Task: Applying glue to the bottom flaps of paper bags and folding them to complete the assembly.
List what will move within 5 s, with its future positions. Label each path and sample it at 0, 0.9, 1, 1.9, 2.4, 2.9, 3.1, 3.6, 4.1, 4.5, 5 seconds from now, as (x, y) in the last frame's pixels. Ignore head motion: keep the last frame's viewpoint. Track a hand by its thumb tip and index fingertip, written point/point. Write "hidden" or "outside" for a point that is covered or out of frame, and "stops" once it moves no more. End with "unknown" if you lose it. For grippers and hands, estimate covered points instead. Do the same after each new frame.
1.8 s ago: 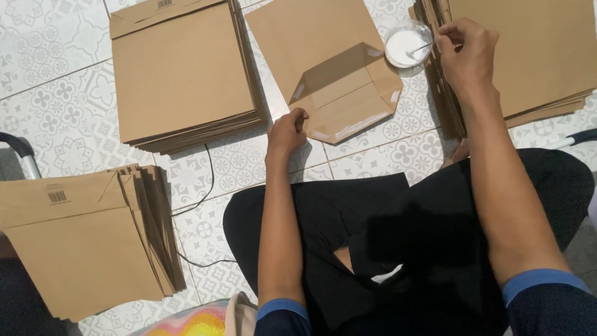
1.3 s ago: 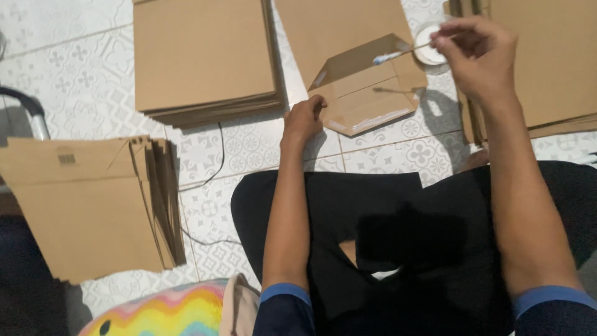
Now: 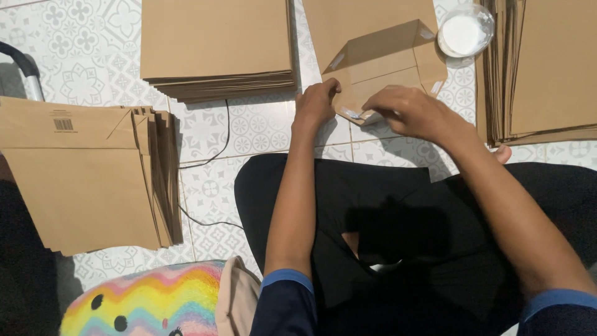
brown paper bag: (375, 42) (372, 38) (371, 37) (376, 48) (376, 46) (380, 47) (380, 51) (378, 50) (376, 49) (376, 52) (363, 53)
thin glue applicator stick: (364, 114) (498, 46) (504, 45) (500, 46) stops
left hand: (327, 109)/(338, 92) (332, 100)/(327, 62) (332, 101)/(330, 68) (331, 110)/(328, 93) (332, 112)/(322, 87) (330, 110)/(321, 86) (328, 114)/(323, 86) (328, 113)/(321, 78) (323, 112)/(320, 76) (362, 107)/(368, 103) (365, 113)/(371, 100)
right hand: (382, 110)/(368, 109) (524, 41)/(523, 38) (522, 42)/(517, 39) (397, 99)/(383, 94) (341, 103)/(327, 93) (351, 115)/(346, 109) (354, 117)/(345, 112) (338, 105)/(328, 99) (384, 114)/(367, 112) (413, 97)/(415, 77) (406, 89)/(407, 74)

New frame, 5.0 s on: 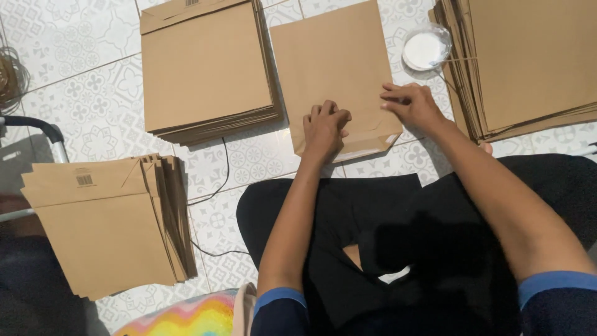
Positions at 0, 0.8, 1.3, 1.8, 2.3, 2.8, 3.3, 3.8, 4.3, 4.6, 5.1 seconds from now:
left hand: (346, 135)/(349, 122) (346, 134)/(350, 121) (314, 147)/(314, 118) (317, 144)/(315, 120) (319, 140)/(317, 122) (320, 140)/(316, 118) (322, 138)/(316, 121) (319, 115)/(311, 107) (311, 105)/(306, 114) (314, 113)/(310, 105) (338, 127)/(337, 115)
right hand: (381, 109)/(380, 95) (375, 116)/(371, 99) (376, 126)/(378, 100) (367, 132)/(375, 99) (369, 130)/(376, 99) (365, 132)/(369, 97) (364, 131)/(372, 98) (376, 92)/(383, 86) (471, 42)/(485, 41) (455, 66)/(465, 62) (455, 53)/(457, 48)

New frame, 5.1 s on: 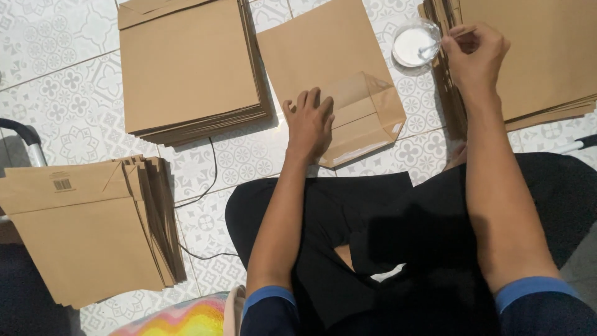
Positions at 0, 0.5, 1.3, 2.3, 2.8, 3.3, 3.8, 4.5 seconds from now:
brown paper bag: (329, 82) (330, 83) (329, 83) (332, 78) (339, 78) stops
thin glue applicator stick: (437, 44) (435, 45) (392, 75) (433, 40) (430, 44) (375, 60) (323, 108) (376, 48)
left hand: (330, 118)/(329, 106) (337, 123)/(330, 109) (337, 123)/(329, 109) (307, 137)/(302, 102) (313, 142)/(311, 104) (314, 147)/(315, 105) (315, 145)/(315, 101) (314, 146)/(316, 100)
right hand: (447, 41)/(450, 36) (453, 40)/(455, 37) (403, 70)/(403, 67) (445, 34)/(445, 33) (444, 36)/(444, 34) (393, 52)/(405, 41) (331, 107)/(331, 105) (384, 48)/(389, 44)

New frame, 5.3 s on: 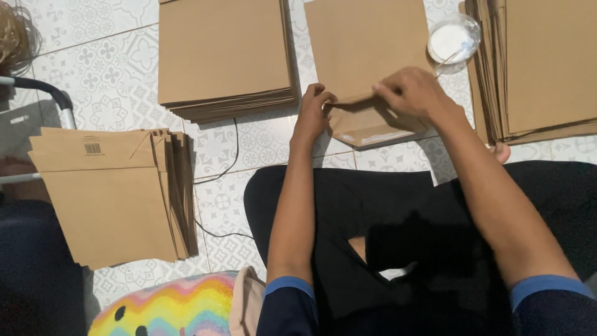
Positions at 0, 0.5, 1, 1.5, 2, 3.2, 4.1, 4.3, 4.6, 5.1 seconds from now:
brown paper bag: (371, 67) (375, 61) (374, 61) (376, 61) (368, 59) (360, 65) (358, 64) (361, 57) (355, 55) (369, 54)
left hand: (329, 120)/(335, 101) (328, 115)/(328, 94) (319, 108)/(325, 97) (323, 115)/(328, 95) (329, 109)/(333, 103) (341, 121)/(340, 114) (348, 152)/(338, 116) (341, 126)/(330, 92) (343, 118)/(327, 84) (344, 120)/(337, 84)
right hand: (377, 88)/(386, 98) (340, 116)/(331, 112) (367, 125)/(353, 122) (339, 117)/(332, 113) (378, 127)/(362, 123) (412, 92)/(414, 76) (425, 91)/(410, 84) (420, 110)/(406, 85) (409, 104)/(406, 74) (348, 123)/(346, 94)

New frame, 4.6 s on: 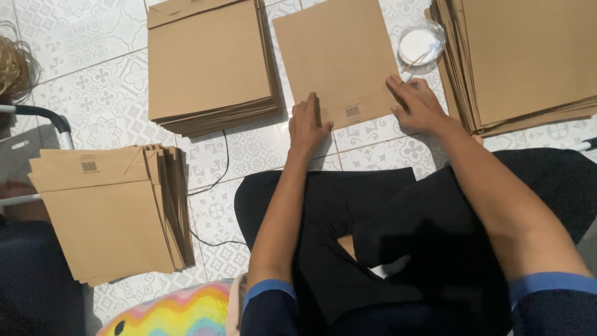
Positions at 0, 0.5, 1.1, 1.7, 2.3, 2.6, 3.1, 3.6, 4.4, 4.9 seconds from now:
brown paper bag: (338, 65) (351, 63) (354, 60) (351, 61) (353, 61) (349, 60) (348, 58) (348, 54) (340, 55) (338, 54)
left hand: (330, 125)/(313, 94) (332, 127)/(323, 93) (325, 119)/(328, 92) (321, 124)/(324, 84) (327, 133)/(331, 99) (326, 130)/(326, 110) (325, 125)/(323, 112) (329, 120)/(325, 109) (358, 116)/(362, 109) (362, 125)/(364, 109)
right hand: (393, 108)/(387, 80) (336, 130)/(332, 102) (332, 114)/(330, 101) (320, 122)/(329, 101) (332, 106)/(328, 98) (335, 117)/(328, 108) (350, 126)/(353, 102) (333, 128)/(329, 110) (381, 115)/(365, 96) (413, 130)/(394, 112)

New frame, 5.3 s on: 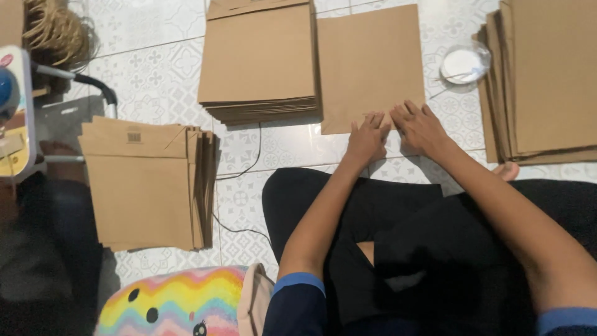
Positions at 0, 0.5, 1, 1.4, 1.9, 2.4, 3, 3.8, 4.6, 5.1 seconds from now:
brown paper bag: (370, 69) (375, 72) (380, 75) (390, 72) (394, 108) (397, 156) (469, 197) (357, 171) (238, 43) (244, 49)
left hand: (382, 141)/(390, 126) (375, 137)/(375, 121) (362, 143)/(368, 126) (359, 135)/(355, 130) (362, 151)/(338, 133) (346, 189)/(333, 171) (414, 310)/(412, 271) (291, 189)/(282, 177) (193, 91)/(180, 75) (212, 97)/(201, 86)
right hand: (405, 131)/(392, 110) (433, 146)/(426, 131) (400, 135)/(391, 115) (392, 134)/(385, 122) (425, 137)/(448, 128) (443, 176)/(471, 158) (492, 256)/(501, 218) (486, 167)/(423, 143) (288, 34)/(305, 2) (268, 76)/(281, 52)

